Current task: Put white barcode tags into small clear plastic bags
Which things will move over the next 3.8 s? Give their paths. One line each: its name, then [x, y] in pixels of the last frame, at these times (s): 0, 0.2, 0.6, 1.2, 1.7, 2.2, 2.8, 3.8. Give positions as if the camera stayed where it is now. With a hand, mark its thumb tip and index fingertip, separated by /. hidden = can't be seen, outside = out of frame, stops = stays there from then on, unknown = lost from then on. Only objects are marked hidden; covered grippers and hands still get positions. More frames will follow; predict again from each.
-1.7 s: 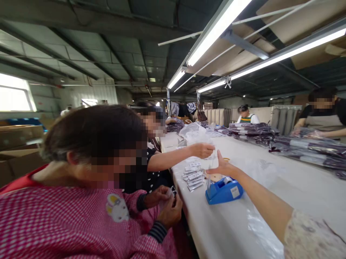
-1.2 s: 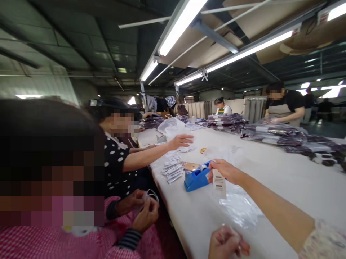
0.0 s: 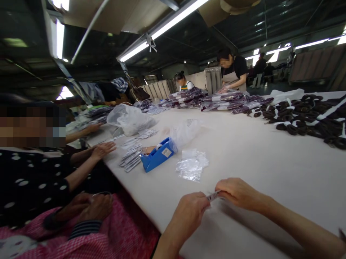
white barcode tag with string: [213, 196] [208, 192] [207, 197] [220, 187] [222, 193] [219, 199] [223, 192] [219, 201]
small clear plastic bag: hidden [191, 206] [203, 214] [202, 218] [208, 228] [211, 221] [208, 220] [212, 219]
left hand: [207, 206]/[213, 213] [201, 208]/[205, 212] [210, 213]/[215, 216] [210, 216]/[212, 216] [213, 220]/[219, 218] [218, 227]/[223, 230] [213, 215]/[221, 216] [218, 218]/[224, 214]
right hand: [219, 193]/[217, 196] [219, 190]/[219, 196] [218, 196]/[216, 199] [223, 187]/[217, 188] [229, 192]/[218, 190] [228, 197]/[216, 195] [234, 191]/[221, 188] [229, 198]/[218, 198]

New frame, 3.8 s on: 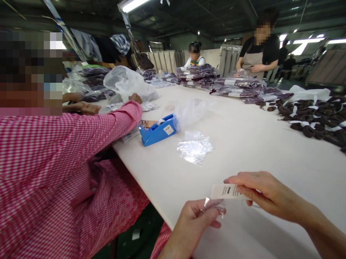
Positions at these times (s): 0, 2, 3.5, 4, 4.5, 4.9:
white barcode tag with string: [226, 191] [210, 205] [200, 218] [194, 218] [143, 185] [136, 169]
small clear plastic bag: [215, 209] [206, 227] [199, 227] [193, 221] [141, 186] [134, 170]
left hand: [224, 209]/[228, 205] [210, 222]/[213, 216] [202, 203]/[204, 205] [195, 219]/[191, 213] [139, 194]/[133, 177] [146, 182]/[146, 169]

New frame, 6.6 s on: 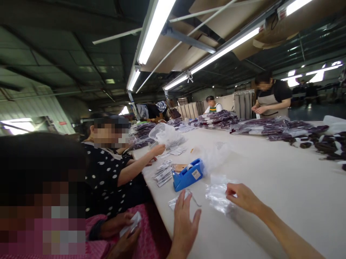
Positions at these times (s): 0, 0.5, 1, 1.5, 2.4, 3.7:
white barcode tag with string: hidden [187, 203] [187, 203] [179, 209] [139, 249] [195, 222]
small clear plastic bag: [223, 197] [227, 236] outside [213, 254] outside outside
left hand: [195, 212]/[192, 196] [230, 243]/[234, 229] [222, 253]/[225, 257] [214, 250]/[220, 253] [202, 239]/[210, 246] outside
right hand: [232, 197]/[230, 199] [231, 227]/[233, 236] [214, 193]/[212, 196] [204, 196]/[207, 200] [184, 203]/[186, 207] [221, 201]/[215, 196]

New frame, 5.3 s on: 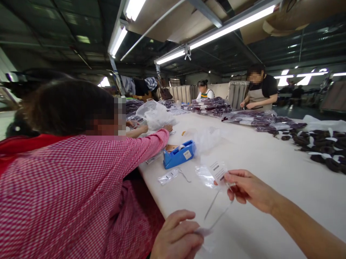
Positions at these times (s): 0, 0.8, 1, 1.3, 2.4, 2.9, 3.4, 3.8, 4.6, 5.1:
white barcode tag with string: [219, 173] [217, 210] [214, 207] [213, 213] [222, 244] [224, 233] [222, 225] [233, 219] [221, 215] [218, 215]
small clear plastic bag: hidden [213, 237] [214, 232] [221, 231] outside [234, 249] hidden hidden [219, 246] [225, 249]
right hand: [223, 176]/[220, 184] [220, 190]/[208, 199] [225, 201]/[215, 202] [224, 189]/[222, 199] [226, 171]/[222, 179] [249, 173]/[242, 180] [258, 192]/[250, 188] [238, 222]/[231, 218] [237, 222]/[229, 221] [233, 221]/[229, 223]

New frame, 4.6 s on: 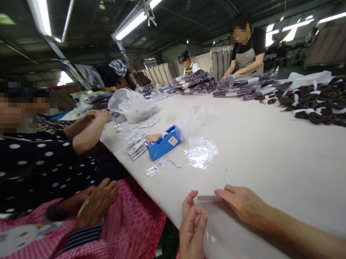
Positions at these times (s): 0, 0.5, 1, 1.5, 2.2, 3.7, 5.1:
white barcode tag with string: [210, 199] [207, 199] [211, 200] [214, 192] [227, 208] [237, 221] [241, 228]
small clear plastic bag: [208, 232] [215, 230] [216, 228] [206, 217] [213, 228] [229, 239] outside
left hand: [205, 212]/[208, 218] [209, 216]/[213, 225] [210, 214]/[214, 222] [203, 209]/[206, 214] [214, 219]/[214, 220] [223, 224]/[228, 226] [226, 232]/[225, 216]
right hand: [226, 200]/[219, 201] [222, 200]/[219, 203] [221, 200]/[220, 202] [226, 191]/[226, 198] [237, 205]/[237, 215] [250, 211]/[257, 224] [252, 216]/[252, 228]

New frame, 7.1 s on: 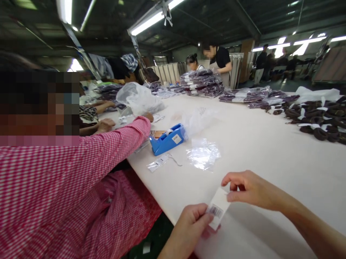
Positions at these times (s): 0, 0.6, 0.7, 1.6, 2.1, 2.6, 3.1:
white barcode tag with string: [218, 207] [213, 217] [208, 220] [161, 177] [159, 176] [158, 174] [160, 171]
small clear plastic bag: [215, 219] [212, 221] [207, 223] [160, 180] [156, 178] [156, 176] [157, 173]
left hand: [217, 216]/[220, 226] [215, 206]/[215, 218] [212, 205]/[212, 217] [157, 172]/[161, 169] [167, 180]/[172, 180] [164, 181]/[170, 181] [163, 178]/[168, 172]
right hand: [229, 200]/[222, 192] [219, 199]/[221, 209] [217, 202]/[216, 210] [163, 173]/[167, 173] [205, 158]/[202, 158] [211, 160]/[211, 164] unknown

